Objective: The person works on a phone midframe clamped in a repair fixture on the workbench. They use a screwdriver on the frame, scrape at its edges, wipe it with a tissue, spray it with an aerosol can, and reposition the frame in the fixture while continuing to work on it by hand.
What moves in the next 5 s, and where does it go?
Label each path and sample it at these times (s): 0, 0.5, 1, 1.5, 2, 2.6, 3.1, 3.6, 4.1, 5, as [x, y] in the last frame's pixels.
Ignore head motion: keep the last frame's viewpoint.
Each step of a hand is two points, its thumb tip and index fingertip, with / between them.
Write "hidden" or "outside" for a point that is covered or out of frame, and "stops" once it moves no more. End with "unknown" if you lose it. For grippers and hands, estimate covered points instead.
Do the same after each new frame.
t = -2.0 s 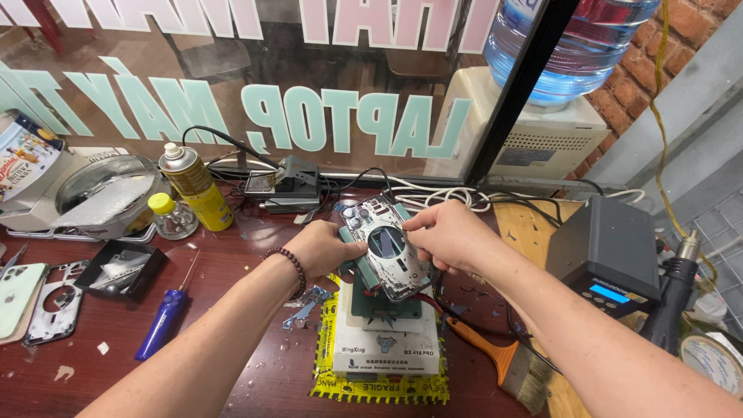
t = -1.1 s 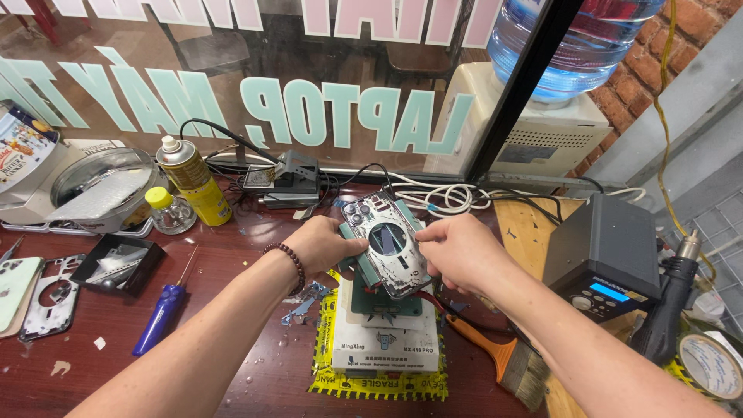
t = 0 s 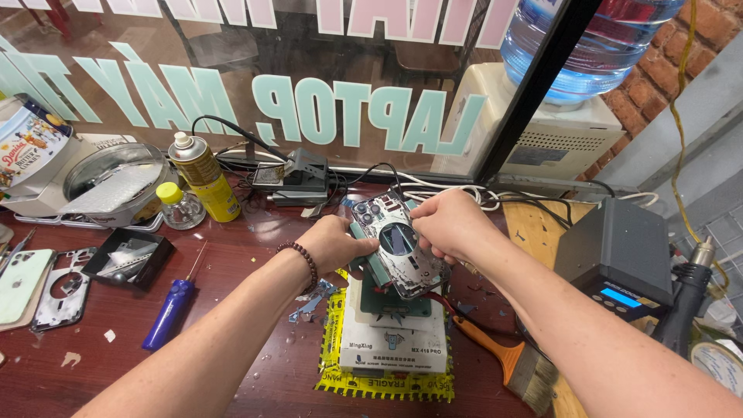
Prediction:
phone midframe: [398, 244] [401, 244] [404, 246] [406, 248] [401, 247] [402, 246] [399, 251] [383, 252] [393, 247] [391, 242]
green swivel repair fixture: [387, 288] [389, 290] [391, 288] [393, 292] [389, 291] [390, 290] [385, 295] [370, 295] [377, 293] [379, 291]
metal-handled scraper knife: hidden hidden hidden hidden [402, 202] [401, 199] [469, 235] [491, 278] [446, 279] [439, 268]
left hand: [379, 245]/[366, 247] [381, 246]/[371, 251] [386, 249]/[374, 256] [386, 251]/[376, 255] [381, 250]/[372, 254] [382, 250]/[374, 249] [372, 220]/[343, 202] [393, 191]/[393, 198] [393, 226]/[378, 192] [385, 283]/[365, 191]
right hand: [421, 228]/[411, 218] [419, 225]/[411, 217] [421, 218]/[411, 211] [418, 214]/[410, 208] [413, 211]/[401, 205] [416, 207]/[405, 203] [434, 204]/[426, 195] [459, 245]/[448, 235] [451, 291]/[443, 281] [454, 286]/[442, 276]

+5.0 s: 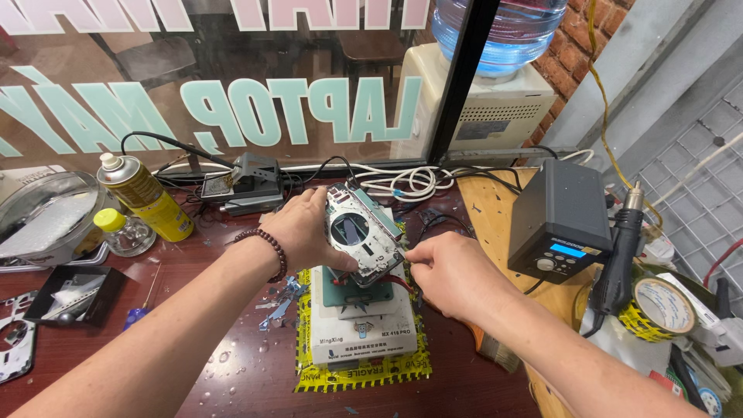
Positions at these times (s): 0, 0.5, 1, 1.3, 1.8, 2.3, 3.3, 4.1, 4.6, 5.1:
phone midframe: [355, 235] [356, 234] [353, 233] [356, 233] [358, 234] [359, 236] [364, 239] [370, 230] [372, 227] [382, 224]
metal-handled scraper knife: [404, 252] [404, 254] [401, 253] [391, 239] [394, 240] [390, 235] [456, 242] [444, 289] [461, 300] [451, 288]
left hand: [354, 275]/[321, 188] [354, 274]/[321, 188] [352, 274]/[322, 186] [354, 274]/[320, 188] [355, 276]/[321, 188] [359, 276]/[322, 186] [329, 294]/[366, 191] [396, 277]/[339, 202] [397, 272]/[341, 198] [413, 265]/[362, 196]
right hand: [420, 267]/[408, 259] [414, 263]/[404, 253] [416, 267]/[407, 255] [403, 249]/[394, 239] [410, 251]/[404, 247] [400, 242]/[389, 235] [417, 250]/[441, 260] [419, 262]/[414, 265] [442, 252]/[433, 270] [421, 247]/[413, 236]

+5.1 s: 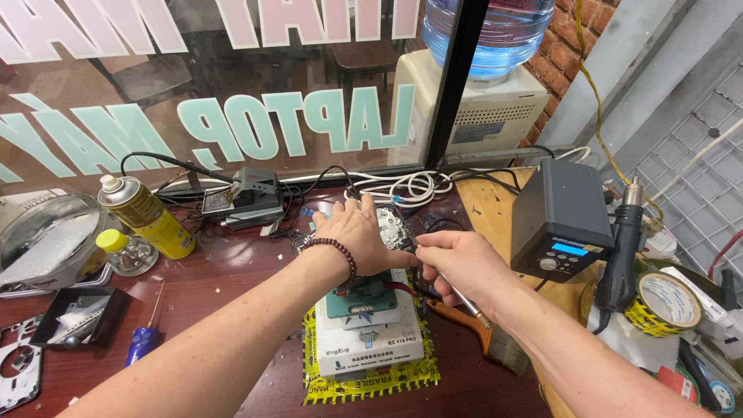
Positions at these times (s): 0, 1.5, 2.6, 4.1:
metal-handled scraper knife: [455, 291] [453, 293] [459, 281] [444, 262]
right hand: [423, 252]/[415, 242] [423, 254]/[415, 239] [427, 244]/[414, 247] [414, 230]/[401, 226]

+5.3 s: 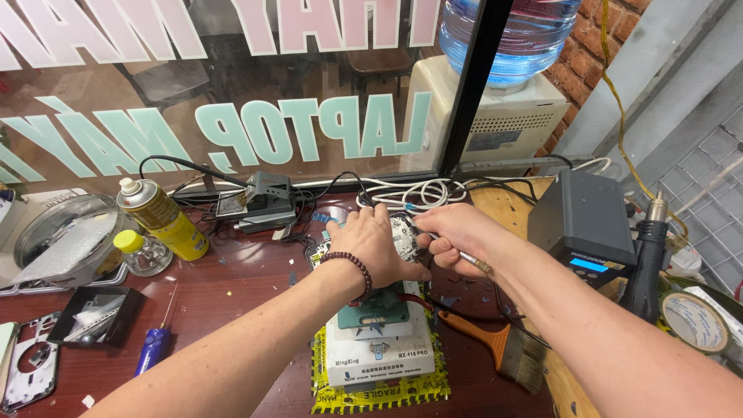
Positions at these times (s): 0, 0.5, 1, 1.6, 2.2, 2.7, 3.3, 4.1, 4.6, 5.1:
phone midframe: [399, 240] [398, 240] [390, 241] [353, 263] [388, 246] stops
metal-handled scraper knife: [457, 251] [469, 235] [468, 216] [466, 253] [408, 218] [400, 220] [404, 219] [402, 218] [395, 221] [394, 223]
left hand: [426, 286]/[380, 220] [426, 286]/[377, 220] [419, 274]/[369, 231] [372, 182]/[369, 206] [411, 298]/[369, 211] [411, 297]/[373, 225] stops
right hand: [418, 220]/[417, 222] [418, 218]/[425, 225] [431, 194]/[423, 207] [420, 233]/[415, 219] [421, 228]/[413, 222] [419, 219]/[405, 216] [422, 220]/[405, 217] [422, 222]/[405, 215] [413, 223]/[399, 219] [412, 220]/[398, 220]

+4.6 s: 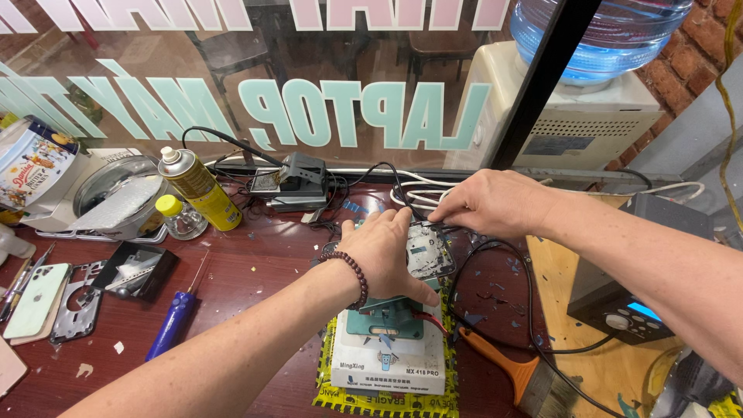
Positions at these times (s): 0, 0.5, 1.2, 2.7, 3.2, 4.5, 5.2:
phone midframe: [418, 252] [418, 251] [418, 251] [415, 250] [390, 260] [425, 245] [428, 247]
green swivel repair fixture: [387, 310] [387, 308] [387, 309] [388, 308] [390, 299] [425, 289] [409, 288]
metal-handled scraper knife: [428, 222] [426, 224] [429, 222] [411, 203] [471, 206] [494, 339] [503, 322]
left hand: [432, 312]/[402, 220] [431, 311]/[402, 218] [430, 310]/[402, 224] [433, 304]/[395, 223] [448, 246]/[428, 193] [436, 210]/[450, 204] [395, 221]/[384, 213]
right hand: [447, 227]/[433, 221] [446, 224]/[431, 222] [448, 226]/[431, 221] [427, 226]/[431, 219] [474, 213]/[478, 205] [475, 291]/[477, 301] [469, 296]/[474, 309]

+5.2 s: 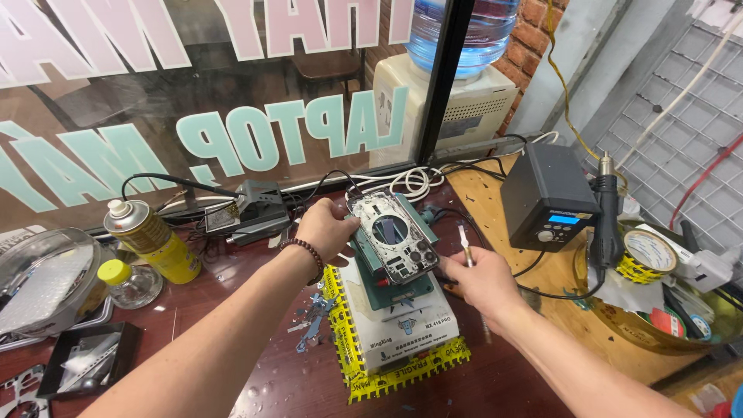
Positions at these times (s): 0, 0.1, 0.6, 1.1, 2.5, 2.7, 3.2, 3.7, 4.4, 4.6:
metal-handled scraper knife: [472, 273] [467, 269] [420, 227] [407, 227] [407, 221] [398, 212] [399, 211] [387, 206] [399, 208] [395, 205]
left hand: [358, 220]/[343, 218] [357, 221]/[344, 219] [364, 205]/[343, 192] [355, 207]/[343, 198] [356, 210]/[346, 200] [356, 209]/[347, 201] [360, 209]/[351, 201] stops
right hand: [440, 262]/[446, 272] [441, 274]/[449, 286] [421, 238]/[419, 226] [423, 235]/[408, 229] [417, 226]/[405, 224] [414, 220]/[399, 215] [407, 219]/[395, 215] [402, 213]/[392, 209] [410, 216]/[400, 214] [406, 213]/[395, 207]

